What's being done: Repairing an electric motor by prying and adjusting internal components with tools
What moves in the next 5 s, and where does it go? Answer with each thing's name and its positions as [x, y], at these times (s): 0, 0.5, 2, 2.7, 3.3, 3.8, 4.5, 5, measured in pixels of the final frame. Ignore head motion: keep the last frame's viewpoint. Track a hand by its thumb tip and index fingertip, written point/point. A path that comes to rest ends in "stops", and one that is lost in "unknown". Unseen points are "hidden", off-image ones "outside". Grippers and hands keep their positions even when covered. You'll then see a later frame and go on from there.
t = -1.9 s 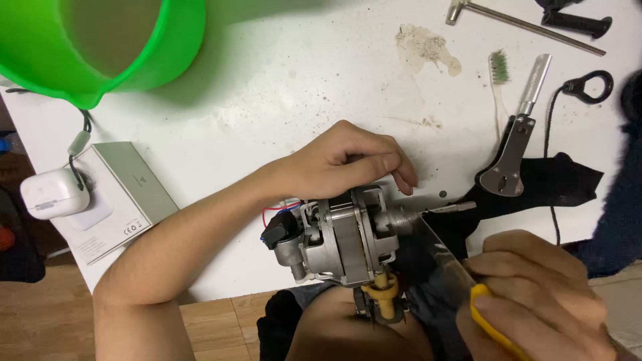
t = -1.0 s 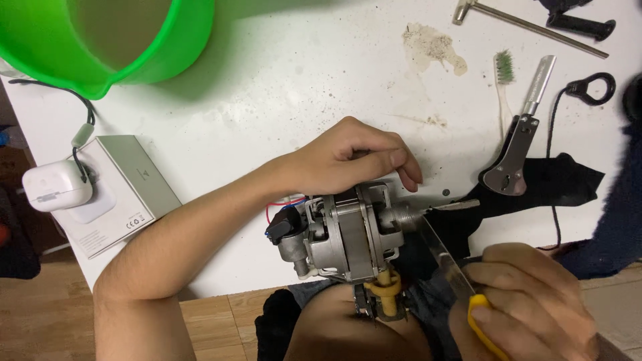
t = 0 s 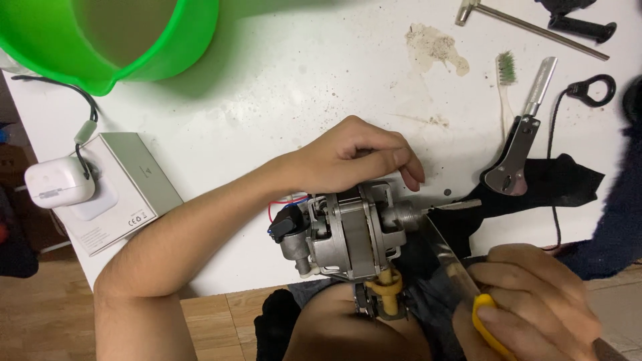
yellow-handled knife: [478, 295] [475, 308] [503, 291] [503, 301] [501, 312] [518, 265] [574, 248] [548, 210]
right hand: [471, 278]/[474, 310] [462, 286]/[492, 333] [485, 293]/[518, 316] [543, 320]/[501, 314] [501, 350]/[504, 314] [538, 323]/[534, 268] [621, 224]/[592, 236] [526, 204]/[508, 184]

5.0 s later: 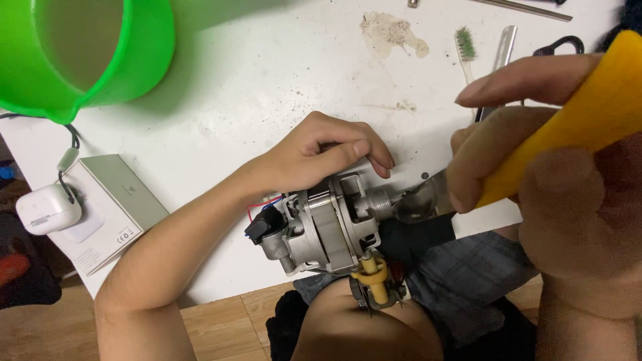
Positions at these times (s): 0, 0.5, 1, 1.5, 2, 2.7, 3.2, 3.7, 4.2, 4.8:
yellow-handled knife: [497, 180] [476, 199] [449, 160] [421, 119] [438, 150] [418, 148] [423, 147] [427, 145] [430, 126] [428, 123]
right hand: [470, 177]/[461, 159] [449, 223]/[423, 134] [403, 178]/[434, 124] [394, 137]/[376, 107] [477, 75]/[444, 76] [428, 57]/[404, 69] [442, 51]/[406, 65] [455, 45]/[411, 62] [460, 8]/[407, 48] [451, 13]/[405, 46]

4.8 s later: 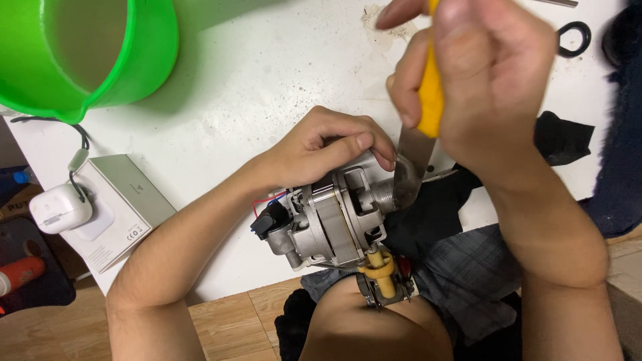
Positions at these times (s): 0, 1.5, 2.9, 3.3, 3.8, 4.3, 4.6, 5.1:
yellow-handled knife: [430, 110] [443, 119] [452, 111] [451, 110] [447, 123] [412, 139] [402, 134] [406, 121]
right hand: outside/[406, 33] outside/[427, 17] outside/[452, 46] outside/[450, 50] [499, 11]/[433, 38] [430, 56]/[375, 41] [415, 33]/[365, 31] [435, 2]/[383, 12]

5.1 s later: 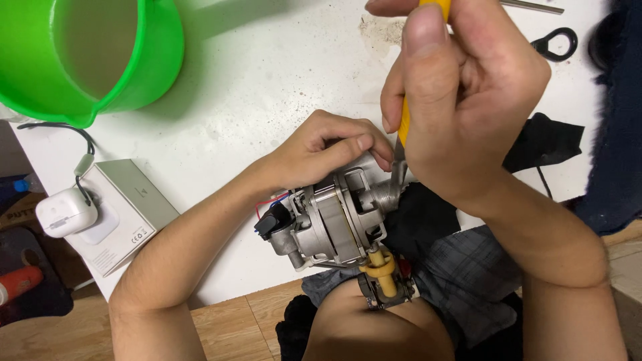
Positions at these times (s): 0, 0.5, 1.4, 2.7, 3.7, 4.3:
yellow-handled knife: [404, 120] [397, 113] [393, 111] [387, 122] [382, 67] [422, 136]
left hand: [374, 141]/[392, 161] [374, 140]/[392, 161] [374, 140]/[392, 161] [373, 140]/[391, 160] [365, 142]/[375, 164] [375, 139]/[394, 161]
right hand: [429, 10]/[381, 20] [401, 1]/[373, 4] [378, 4]/outside [385, 10]/[365, 41] [369, 83]/[327, 48] [444, 43]/[393, 20]

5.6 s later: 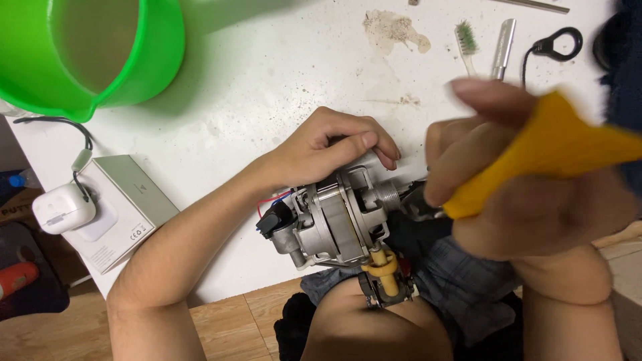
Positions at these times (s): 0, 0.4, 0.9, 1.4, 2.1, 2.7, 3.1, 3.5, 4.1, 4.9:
yellow-handled knife: [480, 191] [482, 176] [453, 158] [447, 147] [461, 138] [431, 141] [444, 132] [445, 133] [415, 123] [343, 89]
left hand: [378, 138]/[397, 158] [379, 138]/[399, 159] [378, 138]/[398, 159] [379, 137]/[398, 159] [378, 139]/[398, 158] [377, 137]/[397, 160] [379, 137]/[396, 159] [378, 138]/[396, 159] [375, 136]/[377, 163] [374, 139]/[389, 138]
right hand: [519, 175]/[473, 82] [565, 125]/[485, 49] [508, 86]/[446, 22] [496, 73]/[432, 19] [516, 67]/[482, 42] [468, 60]/[410, 28] [479, 39]/[424, 20] [480, 48]/[424, 33] [428, 91]/[400, 48] [315, 75]/[300, 27]

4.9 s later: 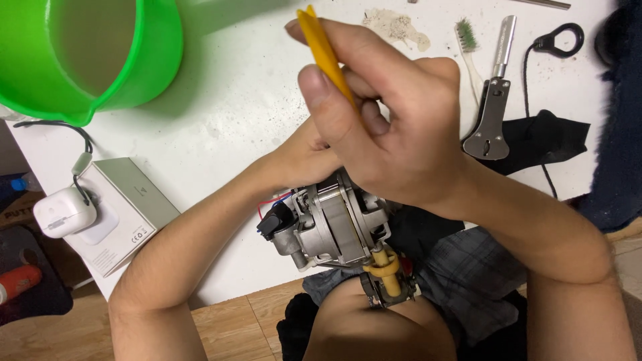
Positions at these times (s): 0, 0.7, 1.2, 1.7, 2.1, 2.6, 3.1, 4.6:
yellow-handled knife: [341, 90] [409, 124] [550, 179] outside [611, 104] stops
white toothbrush with green bristles: [472, 70] [472, 70] [472, 70] [472, 70] [472, 70] [487, 58] [449, 175] [449, 184]
left hand: [373, 138]/[389, 137] [377, 136]/[370, 164] [378, 137]/[399, 155] [384, 141]/[406, 163] stops
right hand: [312, 76]/[296, 27] [407, 99]/[367, 54] [629, 129]/[619, 55] outside [592, 157]/[569, 137] [496, 61]/[509, 52] [478, 154]/[462, 167] [425, 160]/[435, 152]

